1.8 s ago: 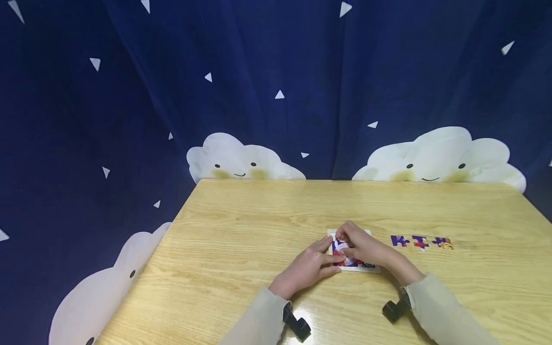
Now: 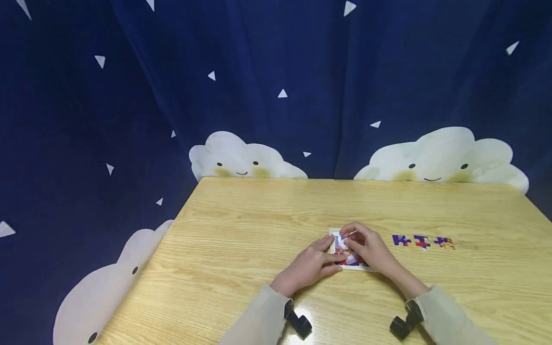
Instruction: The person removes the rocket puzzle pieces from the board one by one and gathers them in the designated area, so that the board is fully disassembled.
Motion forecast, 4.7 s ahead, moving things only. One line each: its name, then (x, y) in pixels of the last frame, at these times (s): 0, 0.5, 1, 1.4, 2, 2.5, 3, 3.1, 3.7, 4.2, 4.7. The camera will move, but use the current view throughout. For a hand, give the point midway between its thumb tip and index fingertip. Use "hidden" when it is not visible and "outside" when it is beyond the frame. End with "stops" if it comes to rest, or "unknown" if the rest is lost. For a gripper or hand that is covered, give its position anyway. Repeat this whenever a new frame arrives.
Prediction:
purple and white puzzle piece: (342, 243) (353, 245) (367, 247) (382, 252) (399, 258) (408, 260) stops
right hand: (345, 237) (354, 238) (369, 241) (383, 246) (401, 251) (410, 253) (410, 253) (410, 253) (408, 253) stops

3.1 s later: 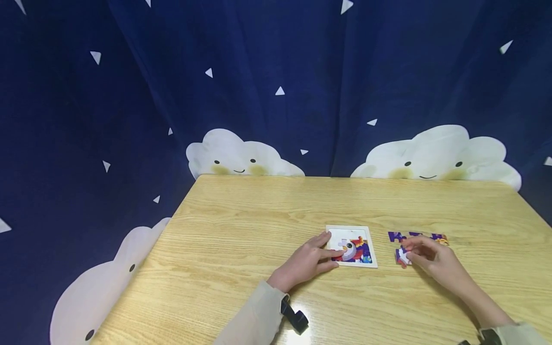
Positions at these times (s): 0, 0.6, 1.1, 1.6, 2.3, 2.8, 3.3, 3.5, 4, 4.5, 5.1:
right hand: (406, 250) (404, 250) (403, 250) (401, 247) (369, 243) (355, 242) (353, 244) (352, 243) (355, 243) stops

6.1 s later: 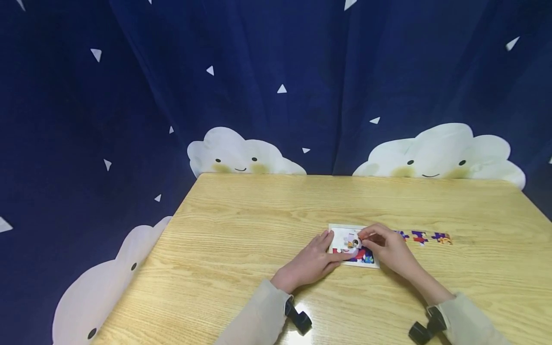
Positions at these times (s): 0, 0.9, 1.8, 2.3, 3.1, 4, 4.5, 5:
white rocket-window puzzle piece: (354, 241) (382, 248) (414, 254) (424, 256) stops
right hand: (363, 239) (390, 245) (422, 249) (433, 252) (438, 251) (436, 251) (429, 248) (391, 247)

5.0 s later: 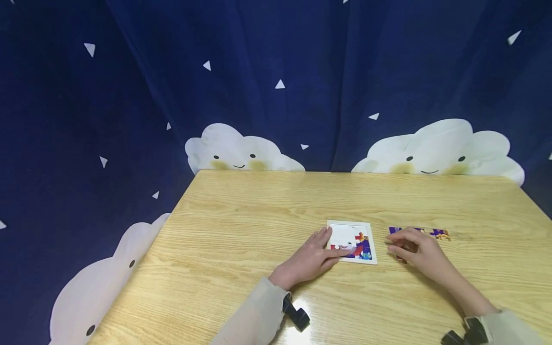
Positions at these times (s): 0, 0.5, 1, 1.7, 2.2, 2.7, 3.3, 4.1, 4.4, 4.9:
orange, red and purple puzzle piece: (362, 241) (362, 241) (362, 240) (363, 240) (363, 238) (368, 237) (388, 242) (419, 244) (432, 246) (451, 252)
right hand: (390, 244) (365, 240) (362, 239) (362, 239) (363, 235) (370, 235) (391, 237) (421, 241) (435, 242) (452, 246)

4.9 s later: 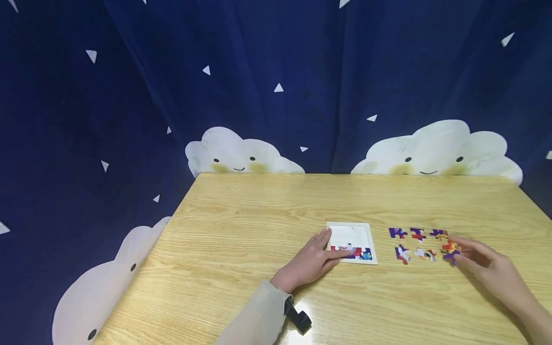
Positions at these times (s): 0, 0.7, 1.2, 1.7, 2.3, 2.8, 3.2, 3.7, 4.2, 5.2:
left hand: (347, 256) (347, 257) (347, 256) (347, 256) (342, 251) stops
right hand: (452, 245) (454, 246) (452, 246) (451, 246) (451, 245) (424, 244) (390, 244) (356, 246) (343, 249) (341, 249)

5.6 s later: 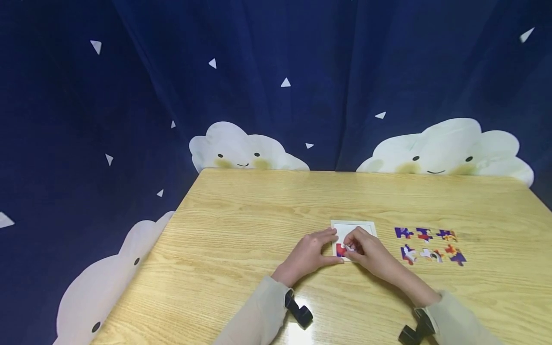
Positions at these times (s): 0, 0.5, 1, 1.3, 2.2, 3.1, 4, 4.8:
red corner puzzle piece: (342, 250) (343, 250) (347, 249) (356, 251) (389, 263) (412, 276) stops
right hand: (347, 249) (350, 247) (354, 247) (362, 248) (395, 260) (419, 272) stops

